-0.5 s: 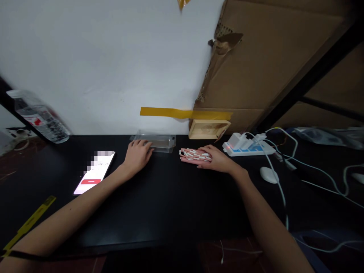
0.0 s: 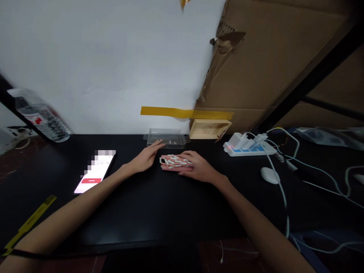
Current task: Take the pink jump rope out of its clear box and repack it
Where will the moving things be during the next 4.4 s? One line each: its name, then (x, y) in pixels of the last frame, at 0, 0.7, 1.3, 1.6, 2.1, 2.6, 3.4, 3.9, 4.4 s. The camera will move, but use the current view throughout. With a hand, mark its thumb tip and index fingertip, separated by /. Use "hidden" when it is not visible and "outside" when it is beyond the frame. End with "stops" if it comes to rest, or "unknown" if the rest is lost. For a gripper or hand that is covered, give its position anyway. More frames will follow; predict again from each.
left hand: (156, 152)/(166, 144) (165, 171)/(168, 153) (167, 172)/(170, 154) (167, 172)/(167, 152) (165, 171)/(165, 152) (165, 171)/(167, 153) (166, 171)/(166, 153) (166, 171)/(166, 153) (171, 171)/(172, 153)
right hand: (180, 174)/(176, 156) (182, 173)/(181, 147) (182, 175)/(179, 149) (183, 172)/(182, 150) stops

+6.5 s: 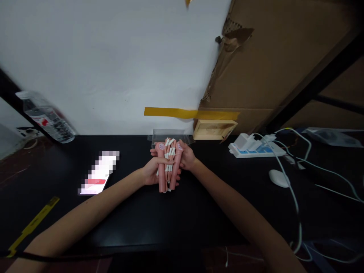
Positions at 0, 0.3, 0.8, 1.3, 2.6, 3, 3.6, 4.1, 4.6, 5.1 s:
left hand: (172, 163)/(180, 167) (171, 165)/(182, 169) (172, 169)/(186, 169) (170, 166)/(186, 167) (169, 166)/(184, 168) (170, 167)/(185, 171) (168, 163)/(187, 167) (168, 162)/(186, 168) (178, 167)/(173, 170) (161, 164)/(168, 158)
right hand: (173, 139)/(157, 149) (177, 142)/(161, 141) (178, 140)/(160, 142) (175, 137)/(159, 144) (174, 138)/(157, 146) (175, 143)/(158, 144) (181, 132)/(159, 144) (181, 133)/(158, 144) (184, 139)/(172, 141) (190, 157)/(184, 150)

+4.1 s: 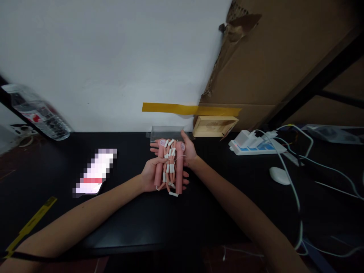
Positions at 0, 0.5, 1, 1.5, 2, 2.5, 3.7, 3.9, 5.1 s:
pink beaded jump rope: (169, 166) (172, 157) (172, 158) (175, 165) (175, 164) (173, 164) (175, 161) (177, 162) (177, 164)
left hand: (167, 159)/(186, 166) (177, 165)/(173, 168) (160, 161)/(167, 156) (176, 177)/(175, 156) (176, 171)/(173, 153) (171, 170)/(171, 152) (169, 165)/(168, 151) (172, 166)/(170, 151) (167, 160)/(166, 144)
right hand: (180, 129)/(157, 141) (185, 136)/(172, 137) (190, 155)/(183, 147) (185, 162)/(177, 154) (184, 167)/(180, 150) (184, 172)/(181, 148) (183, 171)/(183, 147) (182, 171)/(180, 147) (180, 174)/(174, 158)

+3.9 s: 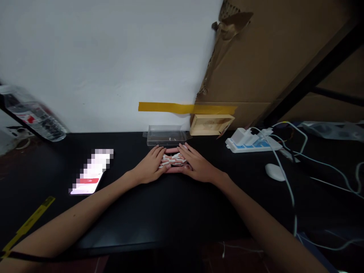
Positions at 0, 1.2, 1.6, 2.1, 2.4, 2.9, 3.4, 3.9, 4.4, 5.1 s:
pink beaded jump rope: (173, 161) (174, 163) (184, 162) (187, 160) (189, 158) (187, 155) (178, 156) (180, 156) (173, 157) (170, 156)
clear plastic box: (167, 136) (167, 136) (163, 141) (155, 145) (151, 148) (158, 155) stops
left hand: (168, 165)/(167, 150) (163, 159)/(163, 143) (160, 152)/(159, 142) (160, 148)/(157, 137) (155, 153)/(156, 142) (163, 163)/(166, 149) (164, 162)/(166, 148) (164, 162)/(166, 148) (164, 162)/(166, 149) (162, 167)/(163, 145)
right hand: (179, 169)/(176, 146) (177, 172)/(170, 157) (187, 173)/(180, 153) (190, 172)/(185, 149) (193, 169)/(189, 147) (191, 165)/(189, 145) (182, 157)/(184, 143) (200, 167)/(195, 144) (185, 168)/(183, 147) (184, 166)/(182, 148)

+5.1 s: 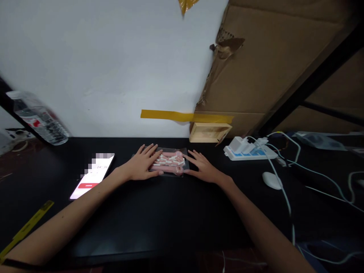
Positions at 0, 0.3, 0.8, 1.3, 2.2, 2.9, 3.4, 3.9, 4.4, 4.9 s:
clear plastic box: (162, 162) (161, 162) (164, 165) (163, 160) (160, 160) (164, 156) (165, 160) (165, 159) (166, 159) (173, 162)
left hand: (162, 173)/(163, 151) (163, 175)/(165, 152) (170, 179)/(168, 155) (166, 172)/(163, 150) (165, 174)/(163, 150) (168, 167)/(167, 147) (169, 174)/(168, 151) (169, 173)/(167, 151) (168, 170)/(167, 151) (160, 155)/(163, 147)
right hand: (183, 172)/(181, 154) (183, 174)/(181, 155) (178, 178)/(178, 155) (196, 154)/(191, 145) (182, 169)/(180, 156) (188, 164)/(184, 156) (179, 177)/(181, 153) (179, 175)/(181, 153) (182, 173)/(181, 154) (187, 166)/(184, 153)

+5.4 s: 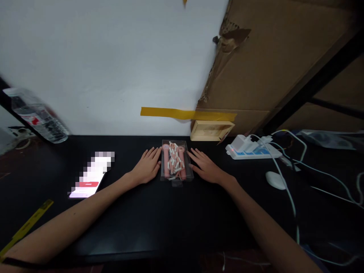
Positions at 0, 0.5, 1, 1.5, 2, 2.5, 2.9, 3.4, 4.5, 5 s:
pink beaded jump rope: (174, 161) (174, 161) (174, 161) (174, 161) (174, 161) (173, 162) (164, 164) (166, 159) (167, 159) hidden
clear plastic box: (176, 162) (176, 162) (176, 162) (176, 162) (176, 162) (173, 162) (165, 164) (164, 160) (164, 160) hidden
left hand: (159, 162)/(163, 149) (161, 163)/(163, 151) (162, 164)/(162, 153) (162, 163)/(162, 153) (162, 164)/(162, 153) (165, 163)/(165, 153) (152, 150)/(160, 149) (166, 168)/(165, 149) (166, 167)/(167, 150) unknown
right hand: (189, 165)/(186, 152) (190, 163)/(186, 153) (191, 164)/(187, 149) (190, 165)/(187, 150) (191, 164)/(187, 150) (188, 165)/(188, 150) (190, 164)/(188, 148) (185, 174)/(182, 157) (182, 177)/(183, 155) unknown

